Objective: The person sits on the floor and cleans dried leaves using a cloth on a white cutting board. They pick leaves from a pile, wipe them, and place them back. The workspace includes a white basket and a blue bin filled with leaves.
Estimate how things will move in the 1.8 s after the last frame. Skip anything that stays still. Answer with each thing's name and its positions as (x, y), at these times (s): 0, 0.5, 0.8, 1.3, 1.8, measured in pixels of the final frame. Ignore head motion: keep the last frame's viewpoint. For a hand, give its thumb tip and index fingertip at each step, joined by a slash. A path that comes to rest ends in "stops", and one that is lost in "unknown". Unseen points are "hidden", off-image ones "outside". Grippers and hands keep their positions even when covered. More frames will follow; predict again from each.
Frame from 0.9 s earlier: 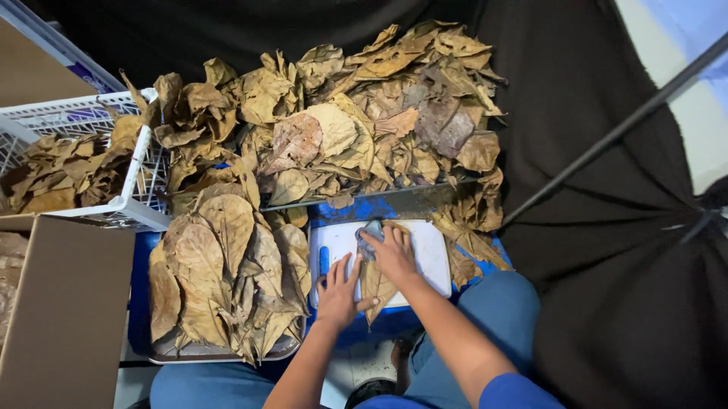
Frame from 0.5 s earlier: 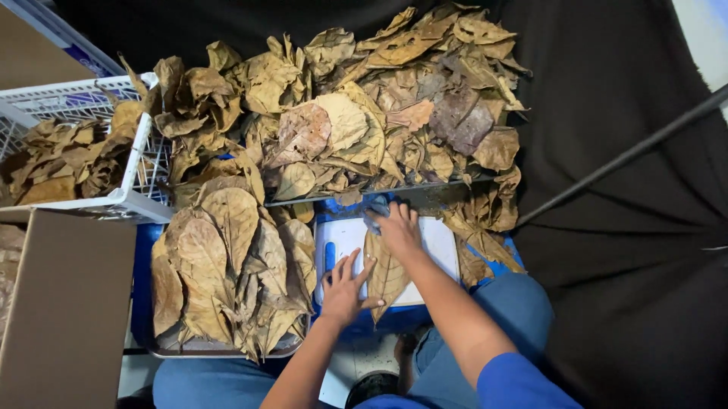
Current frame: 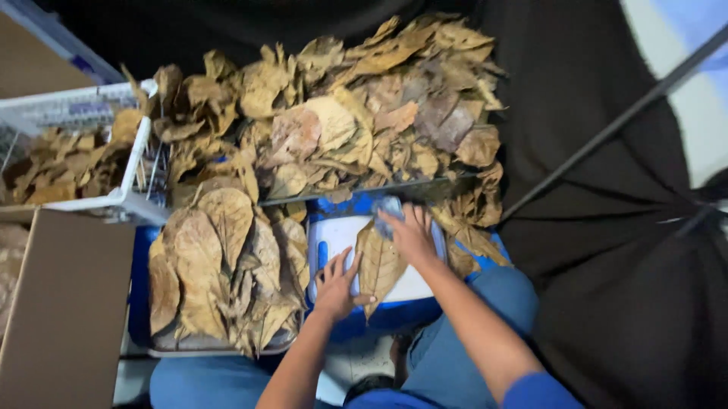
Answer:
blue-grey cleaning cloth: (388, 214) (365, 282) (361, 271) (368, 221) (387, 199)
left hand: (375, 300)/(361, 251) (369, 305)/(359, 250) (376, 304)/(347, 246) (376, 303)/(345, 246) (372, 301)/(358, 249)
right hand: (395, 229)/(379, 215) (379, 300)/(369, 299) (369, 287)/(363, 278) (352, 235)/(363, 221) (383, 207)/(388, 210)

